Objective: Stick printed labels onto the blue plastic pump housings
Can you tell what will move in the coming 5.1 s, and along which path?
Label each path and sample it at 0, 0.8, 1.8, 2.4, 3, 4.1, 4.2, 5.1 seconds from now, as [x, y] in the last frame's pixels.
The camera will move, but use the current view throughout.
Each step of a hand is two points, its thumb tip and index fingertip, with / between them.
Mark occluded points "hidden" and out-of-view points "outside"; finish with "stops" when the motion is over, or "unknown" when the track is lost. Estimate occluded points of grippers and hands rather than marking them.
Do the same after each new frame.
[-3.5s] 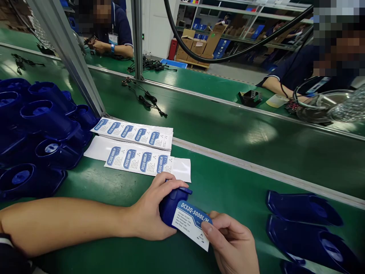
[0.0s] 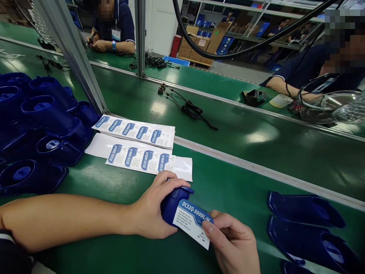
blue plastic pump housing: [174, 205] [175, 206] [185, 217] [187, 222] [195, 200] [187, 213] [188, 213] [186, 216]
blue and white printed label: [193, 223] [192, 221] [193, 223] [194, 237] [206, 203] [193, 218] [194, 219] [191, 222]
left hand: [177, 223]/[191, 187] [178, 223]/[192, 187] [183, 230]/[201, 204] [184, 232]/[205, 210] [192, 240]/[176, 185] [186, 225]/[191, 203] [187, 224]/[192, 203] [189, 210]/[188, 198]
right hand: [202, 222]/[207, 234] [201, 221]/[206, 233] [179, 222]/[188, 190] [192, 221]/[195, 205] [198, 224]/[206, 182] [187, 227]/[193, 197] [188, 229]/[193, 197] [190, 234]/[195, 212]

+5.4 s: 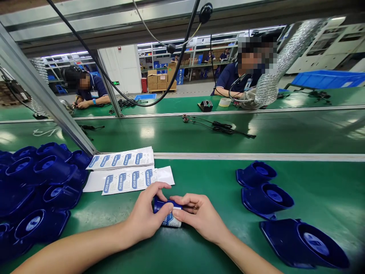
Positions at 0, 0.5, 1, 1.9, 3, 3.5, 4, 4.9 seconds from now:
blue plastic pump housing: [167, 213] [168, 211] [168, 212] [166, 214] [168, 216] [170, 223] [178, 198] [169, 202]
blue and white printed label: [172, 218] [172, 214] [172, 214] [168, 218] [173, 225] [174, 230] [182, 201] [167, 208]
left hand: [170, 203]/[170, 189] [168, 194]/[169, 185] [165, 197]/[169, 191] [160, 198]/[167, 190] [164, 209]/[168, 192] [164, 217]/[169, 200] [156, 202]/[160, 178] [178, 225]/[164, 178]
right hand: [173, 212]/[176, 207] [166, 229]/[169, 203] [164, 224]/[180, 211] [164, 222]/[161, 206] [167, 211]/[170, 215] [186, 203]/[175, 195] [186, 188]/[176, 181] [176, 204]/[178, 186]

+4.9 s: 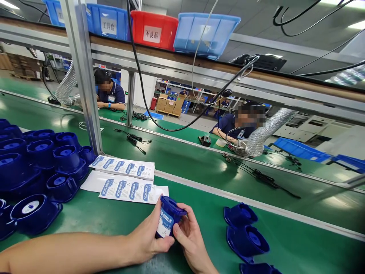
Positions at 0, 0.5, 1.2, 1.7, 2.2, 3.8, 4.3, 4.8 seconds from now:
blue plastic pump housing: [169, 218] [164, 226] [161, 228] [162, 225] [190, 211] [193, 193] stops
blue and white printed label: [165, 224] [161, 231] [157, 234] [158, 232] [189, 206] hidden hidden hidden
blue plastic pump housing: [240, 215] [240, 215] [240, 215] [240, 215] [240, 215] [240, 215] [236, 212] [204, 201]
blue and white printed label: [149, 193] [149, 193] [149, 193] [149, 193] [149, 193] [165, 205] [258, 193] [256, 188]
left hand: [174, 242]/[165, 194] [160, 212]/[169, 202] [163, 227]/[171, 215] [167, 244]/[171, 211] outside/[173, 215] unknown
right hand: [175, 221]/[177, 206] [174, 229]/[172, 211] [166, 232]/[164, 212] [168, 228]/[163, 213] [195, 200]/[182, 207] [177, 199]/[174, 200] [236, 206]/[254, 195] [224, 208]/[243, 194]

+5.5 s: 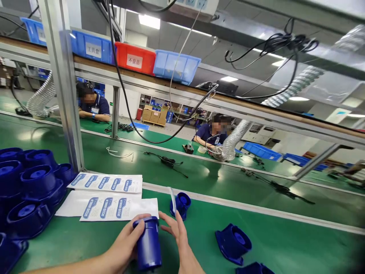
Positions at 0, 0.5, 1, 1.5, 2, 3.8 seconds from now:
blue plastic pump housing: [148, 243] [151, 243] [155, 256] [156, 263] [151, 242] [145, 237]
blue and white printed label: [173, 201] [174, 203] [173, 195] [170, 196] [178, 195] [161, 239]
left hand: [141, 216]/[149, 216] outside/[147, 220] outside/[154, 234] outside/[157, 238] [155, 273]/[150, 220] [144, 256]/[151, 211]
right hand: [158, 267]/[174, 210] [166, 265]/[182, 213] [158, 246]/[174, 207] [159, 242]/[175, 206] [160, 246]/[172, 205] [165, 235]/[172, 247]

